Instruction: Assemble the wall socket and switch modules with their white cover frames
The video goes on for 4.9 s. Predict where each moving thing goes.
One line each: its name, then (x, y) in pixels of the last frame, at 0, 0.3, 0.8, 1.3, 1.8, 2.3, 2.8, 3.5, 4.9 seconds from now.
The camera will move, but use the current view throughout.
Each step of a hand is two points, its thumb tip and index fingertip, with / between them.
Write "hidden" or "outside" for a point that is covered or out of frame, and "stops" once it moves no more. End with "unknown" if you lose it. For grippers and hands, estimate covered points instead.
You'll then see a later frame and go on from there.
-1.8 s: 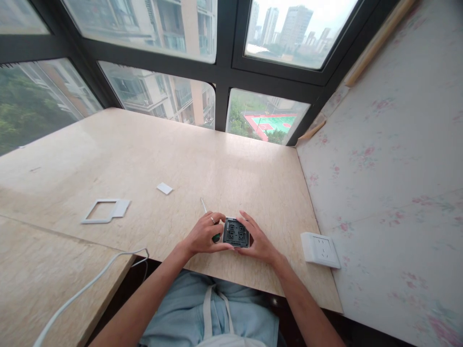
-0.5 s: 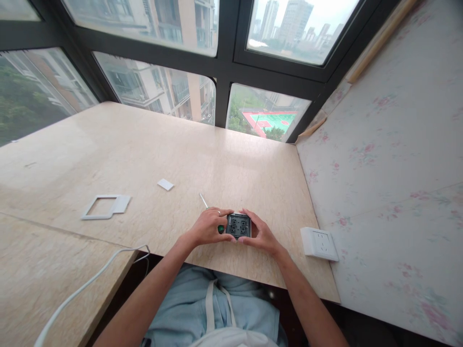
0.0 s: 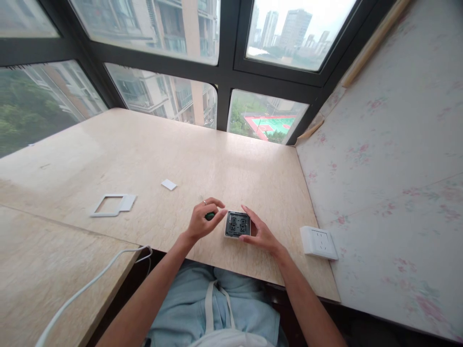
green-handled screwdriver: (209, 215) (189, 199) (224, 210) (255, 220) (261, 195) (288, 187) (288, 203) (290, 206) (297, 211)
left hand: (224, 211)/(217, 220) (186, 185)/(191, 205) (239, 206)/(240, 212) (270, 219)/(277, 213) (229, 191)/(231, 189) (254, 202)/(254, 190) (267, 201)/(267, 198) (270, 201)/(269, 204) (248, 195)/(248, 193)
right hand: (240, 238)/(243, 207) (246, 229)/(245, 207) (252, 224)/(251, 208) (260, 213)/(256, 205) (267, 197)/(265, 194) (289, 188)/(287, 187) (290, 203)/(290, 202) (288, 211)/(289, 209) (281, 221)/(277, 219)

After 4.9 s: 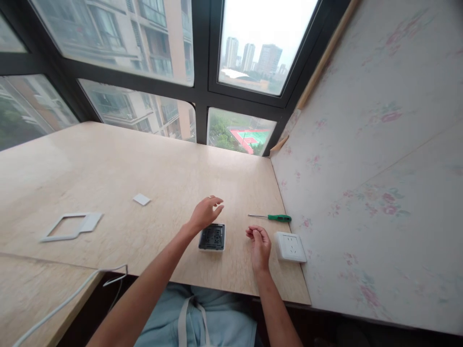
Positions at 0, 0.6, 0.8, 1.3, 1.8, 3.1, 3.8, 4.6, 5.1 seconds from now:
white switch rocker: (142, 200) (142, 200) (142, 200) (142, 200) (148, 202) (217, 238) (218, 235) (227, 235) (224, 236)
left hand: (223, 206)/(224, 204) (172, 222)/(176, 222) (172, 222)/(176, 223) (171, 225)/(175, 224) (171, 225)/(175, 224) (170, 222)/(175, 222) (206, 259)/(206, 220) (218, 249)/(211, 215) (218, 253)/(211, 217)
right hand: (254, 229)/(252, 228) (237, 220)/(242, 217) (210, 206)/(215, 202) (152, 208)/(136, 197) (151, 210)/(136, 195) (222, 247)/(214, 226) (223, 245)/(218, 223) (230, 246)/(231, 224) (228, 245)/(224, 230)

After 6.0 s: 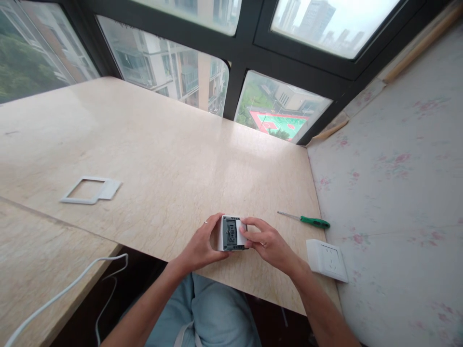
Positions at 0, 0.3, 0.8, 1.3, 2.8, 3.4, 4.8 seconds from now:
switch module in white box: (232, 234) (230, 238) (232, 238) (236, 236) (236, 235) (244, 239) (248, 235)
white switch rocker: (109, 190) (109, 190) (109, 190) (109, 190) (137, 188) (231, 234) (235, 232)
left hand: (231, 252)/(226, 215) (228, 255)/(223, 217) (228, 255)/(224, 217) (230, 263)/(228, 219) (142, 200)/(145, 173) (229, 252)/(234, 215) (233, 242)/(241, 225)
right hand: (250, 238)/(237, 234) (246, 243)/(235, 236) (245, 247)/(237, 227) (239, 255)/(249, 216) (241, 248)/(249, 217) (243, 255)/(260, 220) (244, 252)/(262, 217)

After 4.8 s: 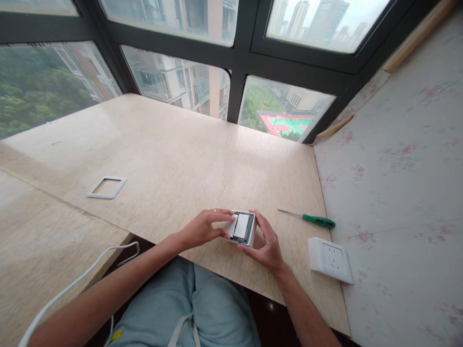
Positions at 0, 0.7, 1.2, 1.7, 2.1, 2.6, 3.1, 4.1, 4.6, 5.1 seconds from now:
white switch rocker: (230, 226) (228, 219) (227, 219) (228, 220) (228, 220) (228, 220) (229, 221) (227, 214) (229, 214) (231, 216)
left hand: (228, 234)/(236, 219) (231, 232)/(235, 216) (230, 232)/(234, 217) (231, 233)/(237, 218) (228, 229)/(236, 219) (228, 231)/(236, 219) (229, 230)/(238, 219) (227, 223)/(233, 222) (229, 225)/(230, 226) (230, 227)/(234, 220)

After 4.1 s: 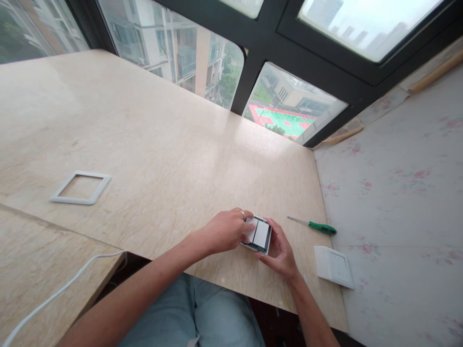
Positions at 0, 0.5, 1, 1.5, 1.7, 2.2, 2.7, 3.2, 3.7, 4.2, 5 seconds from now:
left hand: (245, 236)/(252, 234) (247, 238)/(248, 238) (248, 239)/(252, 231) (250, 241)/(249, 224) (255, 238)/(250, 221) (256, 236)/(255, 218) (255, 237)/(254, 215) (257, 238)/(253, 216) (250, 237)/(247, 216) (168, 179)/(175, 172) (96, 204)/(57, 173)
right hand: (257, 252)/(268, 221) (257, 252)/(268, 221) (256, 253)/(268, 221) (256, 251)/(270, 220) (256, 252)/(265, 226) (257, 251)/(259, 233) (257, 252)/(260, 232) (256, 250)/(258, 232) (255, 248)/(265, 219) stops

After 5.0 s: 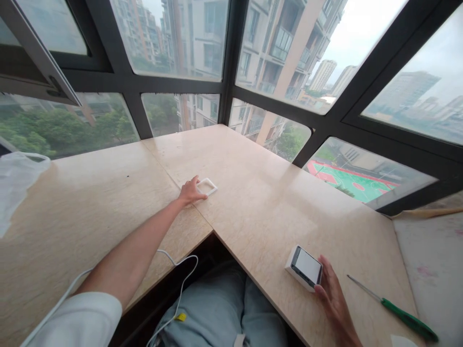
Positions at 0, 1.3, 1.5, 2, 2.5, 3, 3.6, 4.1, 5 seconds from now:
white square cover frame: (205, 187) (311, 262) (311, 262) (309, 264) stops
left hand: (208, 197)/(200, 177) (300, 268)/(314, 237) (301, 269)/(313, 240) (300, 269)/(312, 247) (300, 270)/(311, 247) (299, 270)/(308, 244) (299, 269)/(308, 242) (299, 271)/(307, 243) (300, 276)/(303, 242)

